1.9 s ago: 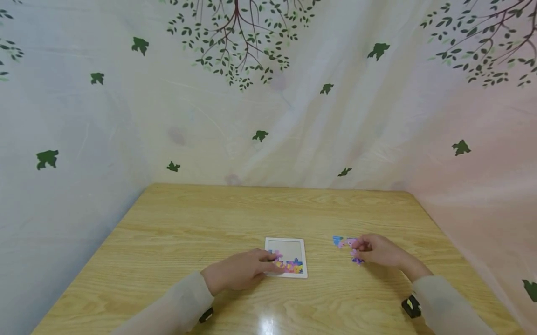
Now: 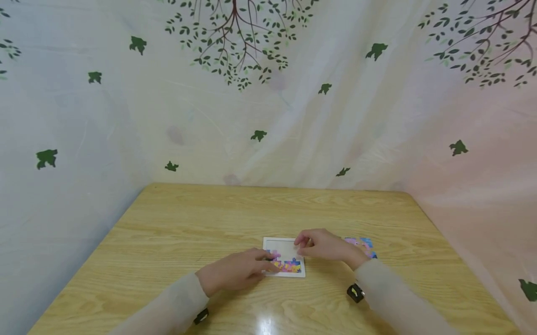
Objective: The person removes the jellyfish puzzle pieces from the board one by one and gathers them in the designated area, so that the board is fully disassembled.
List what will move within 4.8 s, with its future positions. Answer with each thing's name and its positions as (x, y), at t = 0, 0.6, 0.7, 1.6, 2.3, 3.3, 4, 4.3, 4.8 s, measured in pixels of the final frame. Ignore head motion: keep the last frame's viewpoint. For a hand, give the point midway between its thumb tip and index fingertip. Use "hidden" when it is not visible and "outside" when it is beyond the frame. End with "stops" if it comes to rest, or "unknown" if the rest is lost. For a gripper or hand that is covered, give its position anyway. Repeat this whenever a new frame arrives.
green and pink edge puzzle piece: (274, 254) (274, 254) (274, 254) (272, 255) (271, 254) (315, 247) (340, 254) stops
right hand: (297, 249) (279, 256) (278, 256) (277, 254) (274, 253) (315, 246) (339, 251) stops

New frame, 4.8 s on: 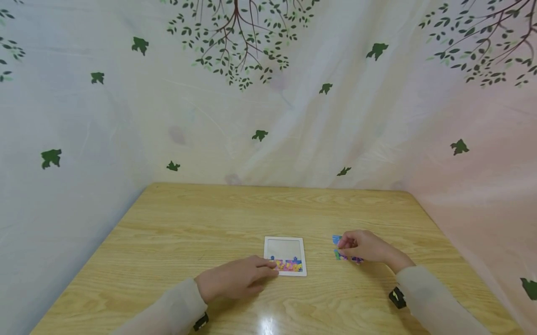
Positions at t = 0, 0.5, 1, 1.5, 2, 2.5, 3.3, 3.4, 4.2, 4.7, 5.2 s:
orange and blue corner puzzle piece: (297, 265) (297, 265) (297, 265) (297, 265) (297, 265) (296, 265) (296, 263) (299, 262) (347, 260) (374, 266) (377, 269)
left hand: (272, 279) (273, 278) (279, 273) stops
right hand: (340, 251) (340, 250) (338, 250) (315, 254) (297, 263) (296, 264) (298, 259) (299, 258) (347, 255) (373, 261) (375, 266)

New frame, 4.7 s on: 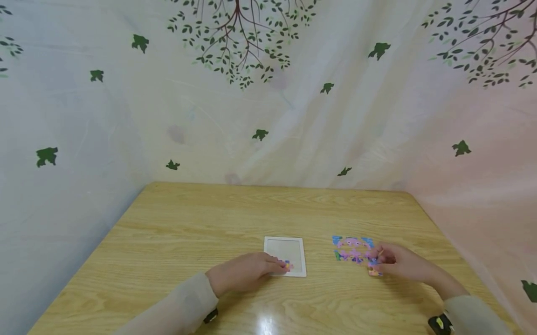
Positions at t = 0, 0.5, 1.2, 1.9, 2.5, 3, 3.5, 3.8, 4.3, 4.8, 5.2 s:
left hand: (280, 272) (280, 272) (281, 272) (273, 276) stops
right hand: (373, 262) (375, 266) (373, 266) (347, 259) (312, 262) (288, 265) stops

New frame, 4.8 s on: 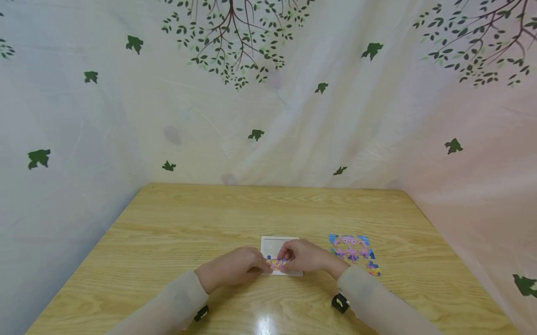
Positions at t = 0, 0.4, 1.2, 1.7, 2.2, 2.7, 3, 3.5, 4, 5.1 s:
pink and orange edge puzzle piece: (280, 264) (280, 265) (278, 264) (299, 260) (336, 259) (353, 267) (354, 268) stops
right hand: (282, 265) (281, 266) (280, 263) (301, 258) (337, 257) (352, 265) (354, 267) (354, 267) (348, 261) (286, 264)

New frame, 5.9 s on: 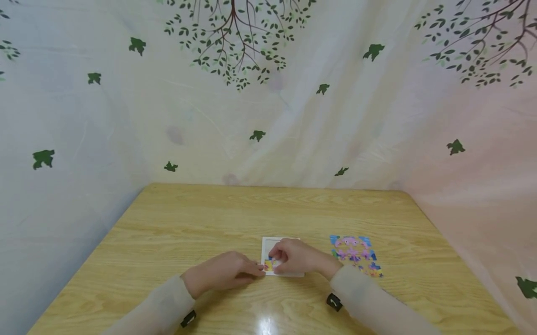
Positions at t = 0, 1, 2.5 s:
yellow corner puzzle piece with blue tab: (269, 265) (274, 263) (342, 269)
right hand: (274, 265) (275, 258) (341, 264)

